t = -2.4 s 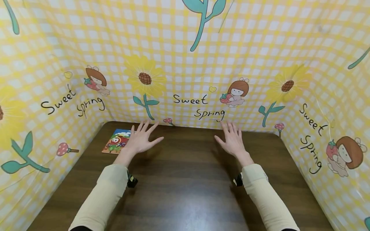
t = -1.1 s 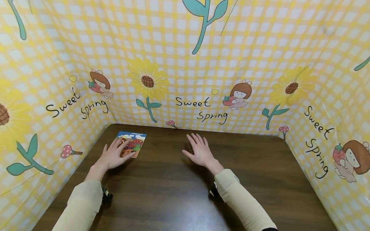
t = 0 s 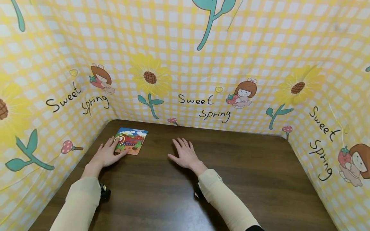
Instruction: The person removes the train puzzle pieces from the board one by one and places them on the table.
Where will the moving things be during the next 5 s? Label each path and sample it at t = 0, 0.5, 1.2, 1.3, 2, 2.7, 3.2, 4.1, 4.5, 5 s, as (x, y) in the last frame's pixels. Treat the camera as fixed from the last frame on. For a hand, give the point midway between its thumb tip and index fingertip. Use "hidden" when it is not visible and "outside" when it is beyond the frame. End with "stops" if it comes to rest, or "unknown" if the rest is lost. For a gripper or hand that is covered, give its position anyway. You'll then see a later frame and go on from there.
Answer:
train puzzle board: (129, 141) (137, 144) (147, 147) (150, 148) (158, 150) (167, 154) (174, 154) (182, 157) stops
puzzle piece with cloud and red wagon: (140, 135) (149, 138) (158, 141) (161, 141) (170, 143) (179, 146) (185, 148) (192, 150) stops
puzzle piece with blue sky and two tabs: (132, 133) (140, 136) (150, 139) (153, 140) (160, 141) (169, 144) (176, 145) (183, 147) stops
blue sky corner puzzle piece: (123, 132) (131, 134) (141, 137) (143, 138) (151, 139) (160, 142) (166, 143) (174, 145) stops
left hand: (119, 144) (127, 148) (135, 151) (138, 151) (147, 153) (157, 157) (161, 158) (172, 154) (172, 154) unknown

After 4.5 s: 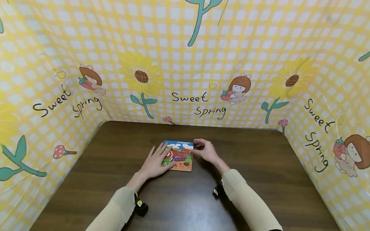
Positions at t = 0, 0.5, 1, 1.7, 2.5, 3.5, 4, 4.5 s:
puzzle piece with cloud and red wagon: (188, 148) (188, 148) (189, 147) (189, 147) (188, 146) (187, 146) (189, 145) (198, 147)
right hand: (187, 145) (182, 147) (181, 149) (181, 147) (180, 147) (182, 147) (184, 144) (193, 145)

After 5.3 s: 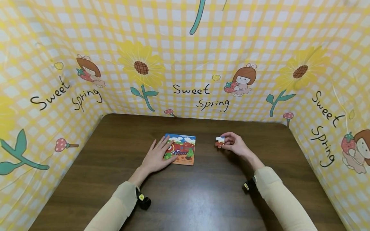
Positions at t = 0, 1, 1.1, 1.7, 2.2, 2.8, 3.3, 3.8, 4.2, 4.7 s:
puzzle piece with cloud and red wagon: (220, 142) (227, 144) stops
right hand: (214, 141) (223, 143) (223, 143) (223, 143) (223, 141) (220, 136) (207, 136) (193, 137) (184, 139) (178, 141)

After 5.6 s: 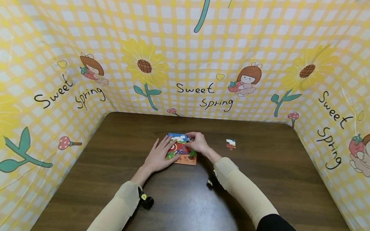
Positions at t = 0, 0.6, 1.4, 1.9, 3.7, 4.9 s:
puzzle piece with blue sky and two tabs: (183, 138) (183, 138) (183, 137) (190, 136) (217, 141) (217, 142)
right hand: (179, 139) (179, 138) (178, 137) (185, 136) (213, 142) (209, 135)

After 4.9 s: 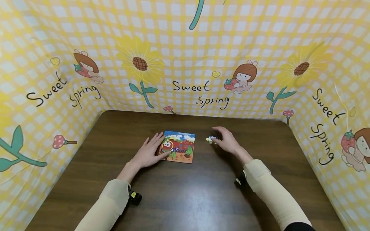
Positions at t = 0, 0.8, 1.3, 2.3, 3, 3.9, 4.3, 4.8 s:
blue sky corner puzzle piece: (169, 135) (169, 135) (169, 135) (169, 135) (169, 135) (172, 134) (176, 133) (192, 132)
right hand: (205, 133) (172, 135) (168, 137) (167, 136) (166, 135) (169, 133) (172, 132) (187, 131)

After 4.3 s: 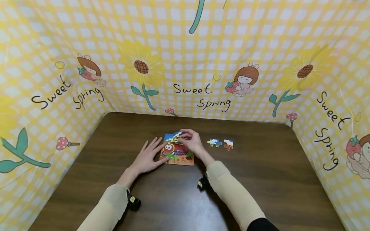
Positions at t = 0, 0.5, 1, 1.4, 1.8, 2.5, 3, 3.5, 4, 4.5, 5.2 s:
blue sky corner puzzle piece: (177, 135) (192, 135) (202, 138) stops
right hand: (173, 134) (188, 133) (197, 136) (198, 139) (199, 140) (199, 139) (191, 142) (182, 149) stops

